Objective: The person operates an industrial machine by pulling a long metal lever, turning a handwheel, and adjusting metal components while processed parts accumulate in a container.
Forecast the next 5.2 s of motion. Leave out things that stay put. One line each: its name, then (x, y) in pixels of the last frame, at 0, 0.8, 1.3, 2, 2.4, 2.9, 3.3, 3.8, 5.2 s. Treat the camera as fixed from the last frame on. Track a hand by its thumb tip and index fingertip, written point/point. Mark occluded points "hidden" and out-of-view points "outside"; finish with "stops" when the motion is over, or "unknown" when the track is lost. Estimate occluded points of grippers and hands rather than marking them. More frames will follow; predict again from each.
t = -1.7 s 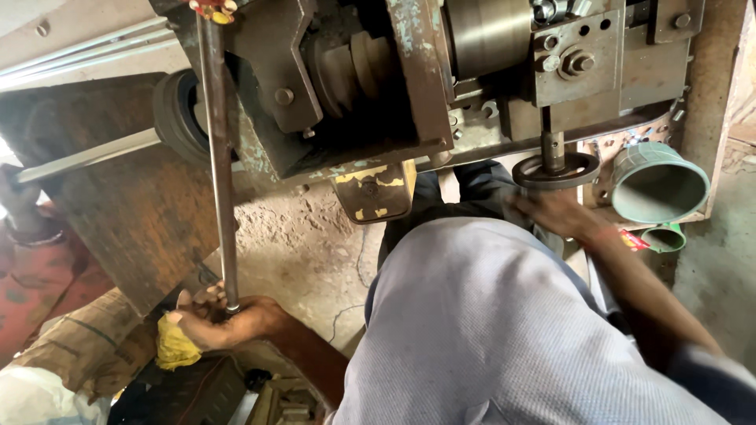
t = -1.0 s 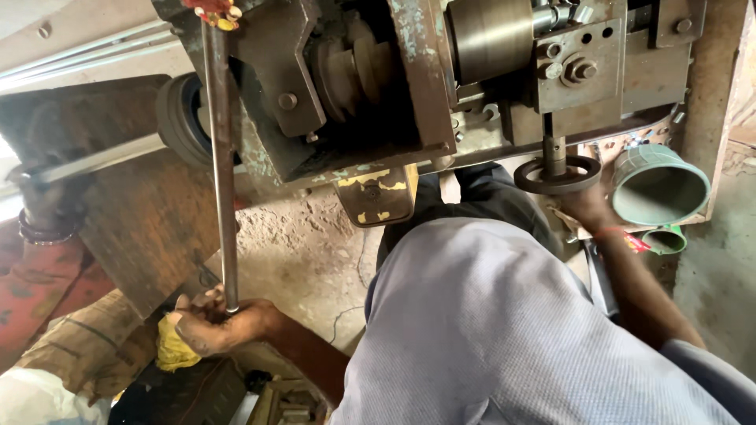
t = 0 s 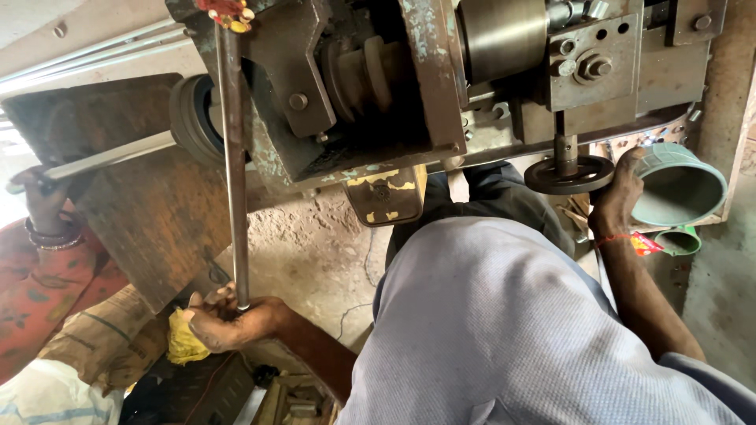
left hand: (195, 319)/(196, 292) (195, 322)/(194, 291) (214, 292)/(186, 311) (186, 318)/(197, 290) (207, 313)/(191, 298) (202, 305)/(190, 297) (204, 302)/(191, 301) (188, 309)/(196, 286) (188, 312)/(203, 283)
right hand: (644, 149)/(597, 171) (559, 204)/(548, 200) (551, 196)/(532, 196) (641, 158)/(594, 170) (644, 155)/(597, 175) (541, 188)/(547, 178) (562, 210)/(546, 204) (557, 194)/(538, 187) (616, 167)/(590, 191)

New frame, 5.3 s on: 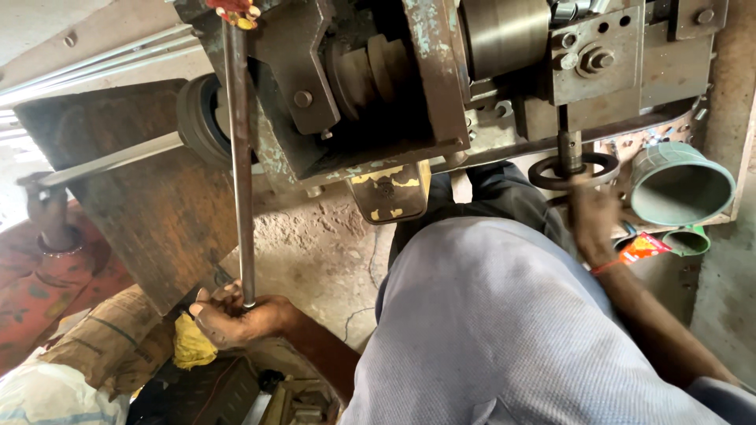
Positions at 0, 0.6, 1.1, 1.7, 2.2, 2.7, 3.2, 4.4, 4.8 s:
left hand: (189, 313)/(205, 285) (232, 296)/(204, 312) (220, 287)/(187, 307) (196, 312)/(204, 285) (194, 314)/(206, 284) (200, 313)/(203, 287) (233, 294)/(208, 314) (220, 294)/(191, 308) (224, 289)/(195, 307)
right hand: (574, 178)/(567, 197) (550, 195)/(551, 191) (575, 194)/(564, 181) (647, 157)/(605, 171) (646, 149)/(604, 176) (535, 194)/(544, 187) (556, 193)/(554, 189) (650, 152)/(608, 168) (651, 149)/(617, 176)

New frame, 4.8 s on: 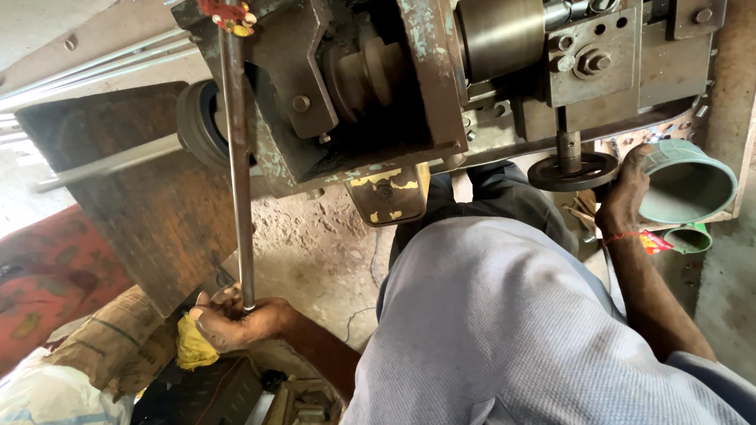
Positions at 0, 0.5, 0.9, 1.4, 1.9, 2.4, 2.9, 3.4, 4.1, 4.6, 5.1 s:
black handwheel: (573, 171) (565, 173) (565, 173) (562, 169) (566, 170) (569, 173) (563, 174) (563, 177) (566, 176) (542, 181) (525, 198)
left hand: (223, 295)/(194, 313) (198, 311)/(194, 300) (209, 309)/(204, 300) (222, 299)/(192, 316) (224, 297)/(197, 316) (183, 320)/(199, 290) (181, 318)/(194, 289) (183, 317)/(193, 290) (182, 318)/(197, 292) (221, 304)/(230, 289) (265, 272)/(256, 255)
right hand: (647, 148)/(614, 175) (539, 192)/(541, 187) (545, 201)/(536, 194) (526, 198)/(513, 187) (525, 197)/(521, 191) (536, 193)/(537, 184) (630, 154)/(592, 183) (639, 149)/(586, 163) (556, 197)/(548, 198) (523, 207)/(517, 205) (530, 189)/(532, 178)

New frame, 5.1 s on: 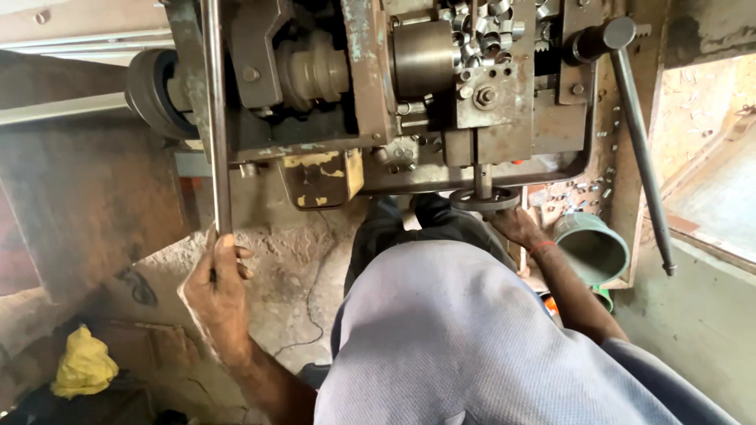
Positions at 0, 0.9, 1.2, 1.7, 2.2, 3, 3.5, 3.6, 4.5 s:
long steel lever: (217, 118) (241, 162) (249, 160) (251, 156) (253, 160) (251, 150) (245, 151) (245, 151) (243, 163)
black handwheel: (484, 198) (498, 387) stops
bunch of small metal rings: (484, 35) (501, 78) (507, 73) (513, 64) (516, 50) (525, 29) (520, 19) (520, 27) (516, 50)
left hand: (229, 239)/(220, 224) (242, 256)/(229, 243) (248, 258)/(235, 245) (253, 257)/(239, 244) (259, 258)/(245, 246) (264, 250)/(249, 237) (261, 248)/(247, 236) (260, 248)/(248, 236) (258, 257)/(247, 245)
right hand: (484, 218)/(485, 210) (518, 126)/(552, 36) (533, 109)/(533, 36) (518, 90)/(526, 26) (530, 64)/(537, 20) (536, 42)/outside (530, 13)/outside (532, 24)/outside (565, 20)/outside

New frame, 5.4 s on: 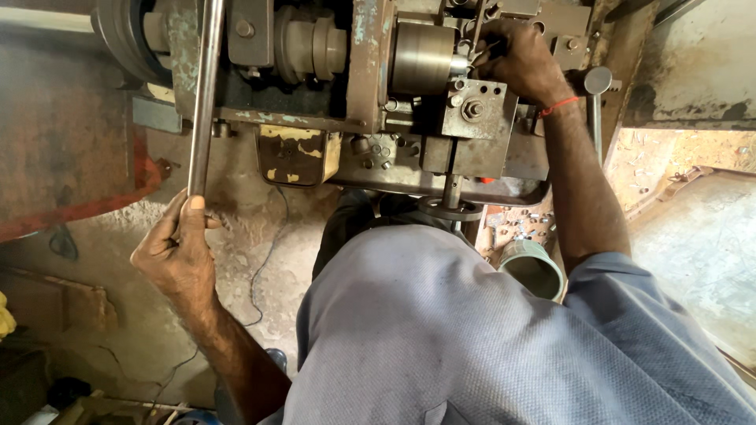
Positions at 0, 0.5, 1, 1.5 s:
bunch of small metal rings: (478, 50) (470, 48) (460, 36) (459, 29)
right hand: (484, 53)/(481, 41) (468, 76)/(479, 46) (468, 49)/(472, 25) (474, 36)/(468, 27)

